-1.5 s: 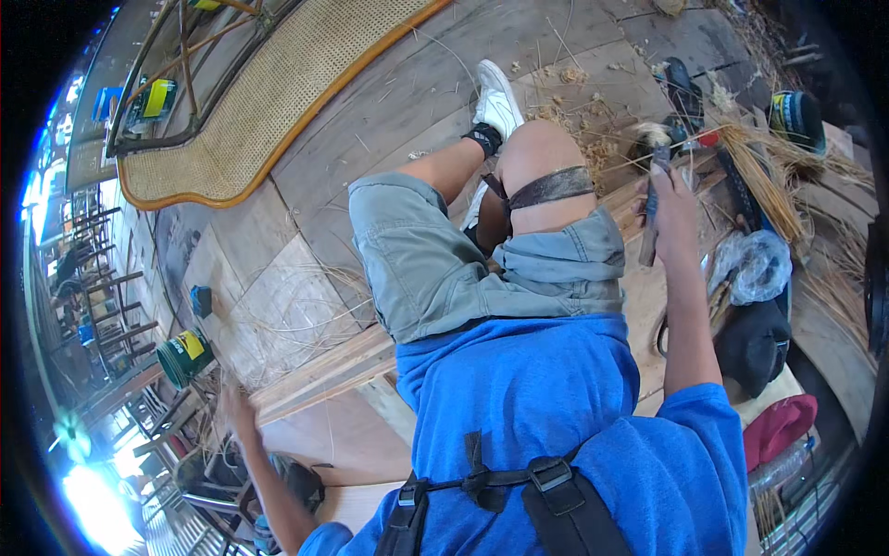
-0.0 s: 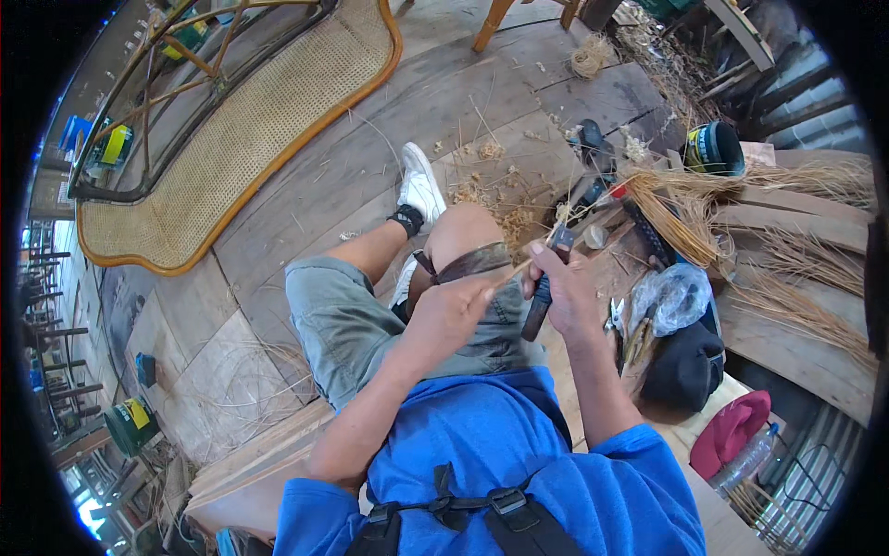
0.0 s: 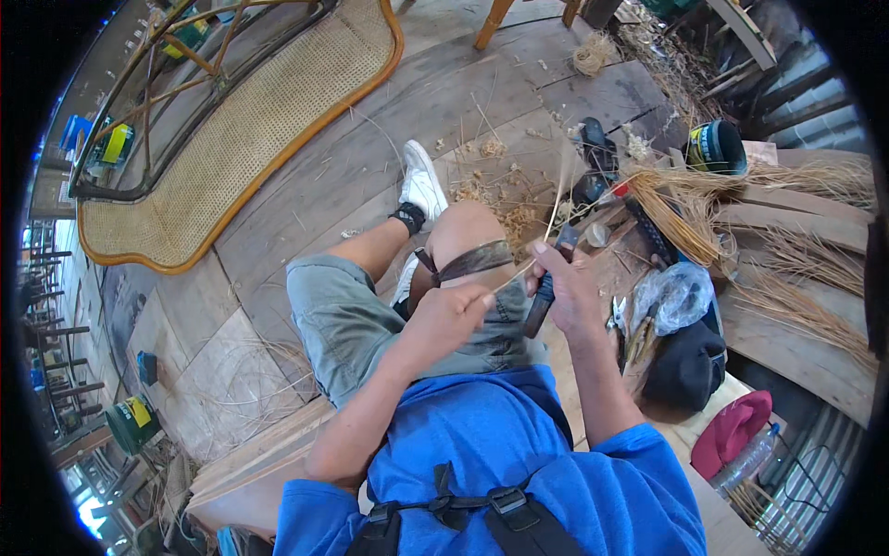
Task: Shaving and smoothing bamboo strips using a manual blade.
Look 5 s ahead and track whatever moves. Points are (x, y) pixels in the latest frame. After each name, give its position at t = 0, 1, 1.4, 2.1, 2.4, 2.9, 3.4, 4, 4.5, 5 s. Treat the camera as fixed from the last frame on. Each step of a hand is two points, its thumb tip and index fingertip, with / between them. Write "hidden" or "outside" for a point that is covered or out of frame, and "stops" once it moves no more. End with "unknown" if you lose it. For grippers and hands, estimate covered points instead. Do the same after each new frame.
knife with dark wrapped handle: (550, 278) (578, 271) (571, 302) (519, 307) (542, 291) (527, 256) (511, 222) (600, 184) (487, 335) (485, 343)
long thin bamboo strip: (525, 270) (501, 294) (481, 295) (480, 300) (478, 300) (350, 315) (306, 275) (411, 308) (395, 354) (444, 315)
left hand: (492, 302)/(487, 306) (453, 331)/(458, 335) (456, 319)/(462, 326) (448, 334)/(453, 339) (427, 341)/(433, 343) (460, 301)/(444, 296) (348, 387)/(348, 383) (353, 367)/(353, 363) (434, 319)/(434, 317) (434, 334)/(430, 334)
right hand: (539, 246)/(538, 258) (579, 229)/(571, 241) (577, 261)/(560, 271) (503, 277)/(506, 283) (536, 249)/(538, 255) (409, 261)/(390, 291) (505, 168)/(497, 170) (610, 145)/(608, 139) (466, 293)/(452, 293) (454, 303)/(448, 302)

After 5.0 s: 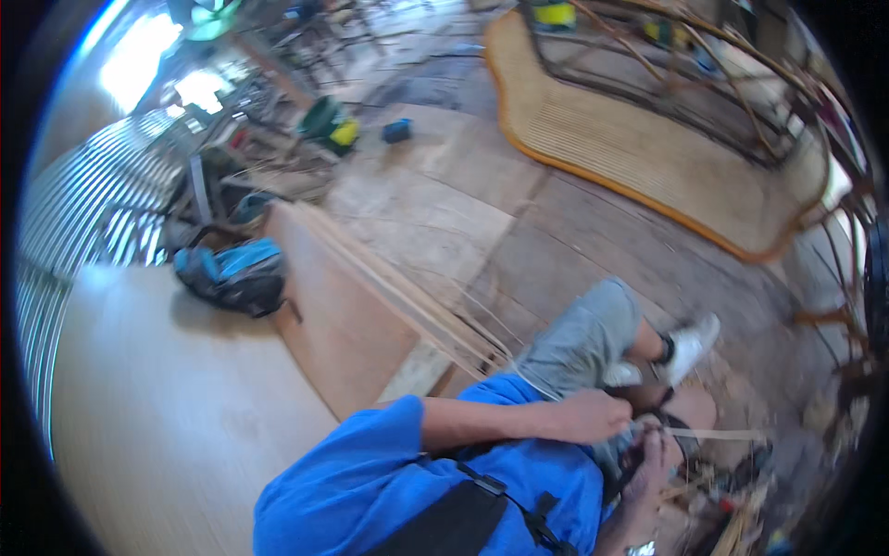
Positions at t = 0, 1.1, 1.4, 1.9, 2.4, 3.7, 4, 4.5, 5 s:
knife with dark wrapped handle: (628, 467) (708, 501) (726, 507) (709, 479) (673, 438) (701, 469) (676, 434) stops
long thin bamboo strip: (639, 427) (626, 424) (657, 494) (682, 424) (629, 421) (637, 415) (658, 412) (673, 418) (550, 396)
left hand: (624, 427)/(617, 423) (477, 372)/(464, 380) (633, 474)/(622, 474) (667, 421)/(655, 420) (567, 408)/(555, 407) (558, 405)/(539, 407) (645, 412)/(630, 408) (660, 419)/(644, 416) (415, 368)/(398, 369)
right hand: (653, 430)/(648, 424) (727, 476)/(723, 470) (760, 510)/(760, 490) (706, 480)/(696, 484) (670, 444)/(668, 452) (692, 459)/(697, 455) (672, 436)/(674, 447) stops

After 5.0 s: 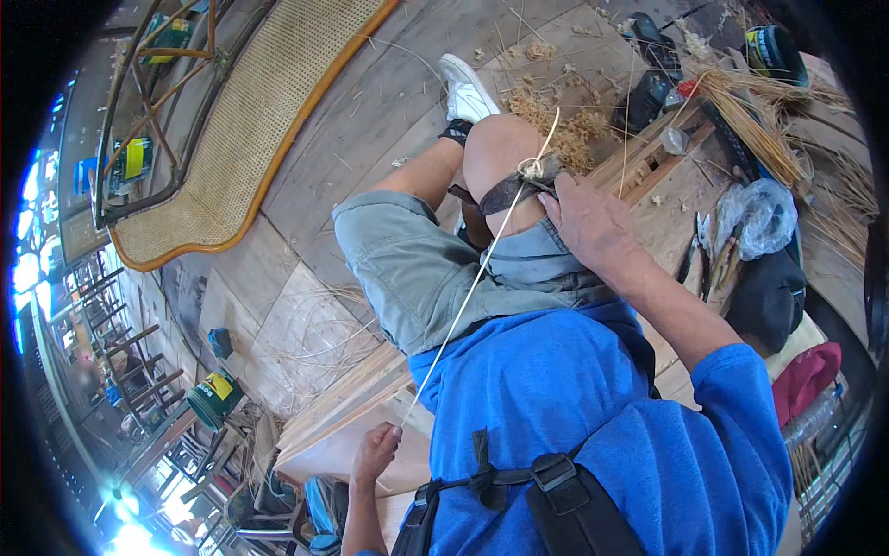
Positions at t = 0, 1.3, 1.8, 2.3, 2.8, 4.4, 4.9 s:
knife with dark wrapped handle: (547, 188) (547, 188) (562, 182) (664, 158) (564, 185) (718, 80) (708, 135)
long thin bamboo strip: (472, 289) hidden (499, 228) (507, 225) (519, 215) (404, 144) (354, 184)
right hand: (548, 197)/(564, 194) (537, 199)/(554, 194) (562, 192)/(580, 190) (646, 159)/(649, 164) (564, 195)/(580, 192) (729, 34)/(727, 39) (691, 140)/(696, 156)

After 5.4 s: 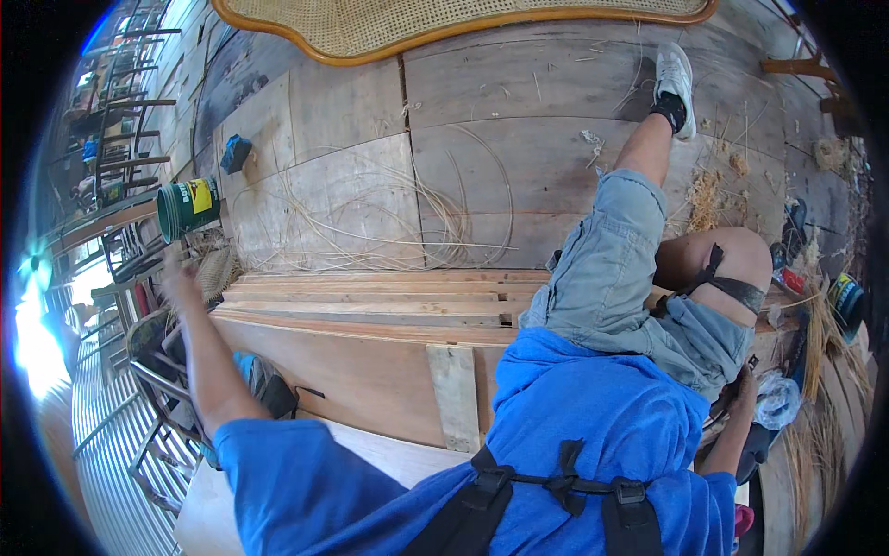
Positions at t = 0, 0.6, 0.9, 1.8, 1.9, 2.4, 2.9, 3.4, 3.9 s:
knife with dark wrapped handle: (743, 378) (700, 414) (716, 381) (767, 356) (758, 352) (786, 337) (760, 323) (731, 313) (731, 304)
long thin bamboo strip: hidden hidden hidden (792, 331) (782, 325) (752, 316) (745, 295) (737, 289) (639, 304)
left hand: (186, 262)/(179, 257) (461, 244)/(456, 236) (486, 214)/(479, 208) (775, 335)/(770, 319) (753, 334)/(740, 327) (635, 318)/(623, 311) (721, 310)/(706, 301) (719, 300)/(701, 305) (511, 392)/(493, 400)
right hand: (744, 360)/(739, 370) (712, 403)/(707, 410) (721, 358)/(714, 369) (782, 327)/(772, 333) (770, 327)/(761, 329) (806, 311)/(797, 314) (758, 326)/(758, 314) (729, 320)/(731, 322) (731, 312)/(731, 317)

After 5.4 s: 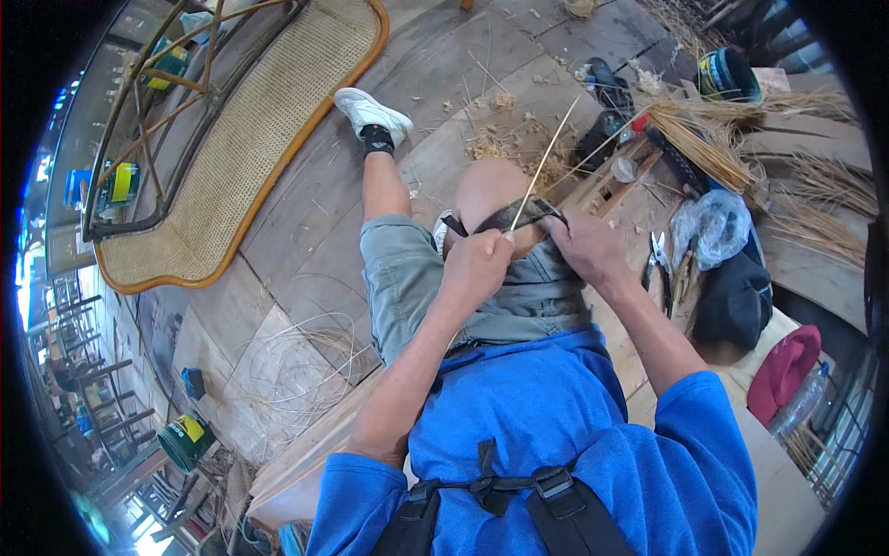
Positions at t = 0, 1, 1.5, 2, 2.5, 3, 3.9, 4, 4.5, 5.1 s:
knife with dark wrapped handle: (554, 215) (508, 290) (562, 202) (558, 215) (546, 211) (533, 222) (537, 219) (541, 215) (502, 315) (516, 346)
long thin bamboo strip: (524, 203) (437, 252) (500, 221) (536, 197) (526, 200) (484, 281) (474, 300) (477, 317) (493, 282) (489, 299)
left hand: (506, 237)/(496, 254) (446, 178)/(445, 164) (455, 265)/(464, 265) (519, 230)/(517, 241) (517, 229)/(505, 245) (426, 385)/(418, 406) (418, 401)/(408, 421) (411, 426)/(409, 444) (470, 330)/(474, 330) (461, 344)/(469, 352)
right hand: (557, 216)/(570, 220) (480, 235)/(471, 276) (549, 158)/(546, 166) (564, 208)/(573, 208) (547, 217)/(561, 224) (534, 229)/(546, 227) (539, 226)/(551, 225) (542, 221)/(550, 220) (489, 319)/(476, 314) (480, 330)/(474, 327)

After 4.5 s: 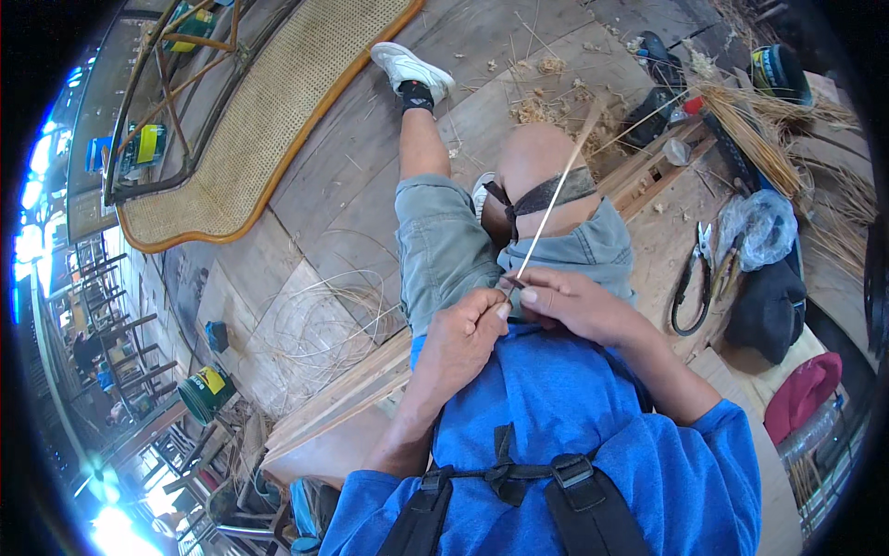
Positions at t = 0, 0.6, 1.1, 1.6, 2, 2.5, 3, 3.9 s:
knife with dark wrapped handle: (535, 295) (547, 329) (621, 271) (557, 302) (585, 317) (696, 229) (553, 298) (581, 166)
long thin bamboo strip: (528, 257) (523, 275) (520, 299) (530, 271) (516, 306) (453, 318) (496, 274) (498, 176)
left hand: (500, 307)/(503, 306) (489, 321)/(496, 329) (413, 400)/(416, 399) (513, 294)/(513, 292) (476, 360)/(476, 355) (420, 372)/(421, 372) (473, 318)/(473, 316) (455, 209)/(458, 209)
right hand: (521, 299)/(507, 291) (510, 309)/(504, 303) (595, 231)/(588, 229) (524, 296)/(522, 282) (544, 286)/(542, 280) (686, 173)/(682, 189) (509, 258)/(514, 263) (560, 114)/(559, 120)

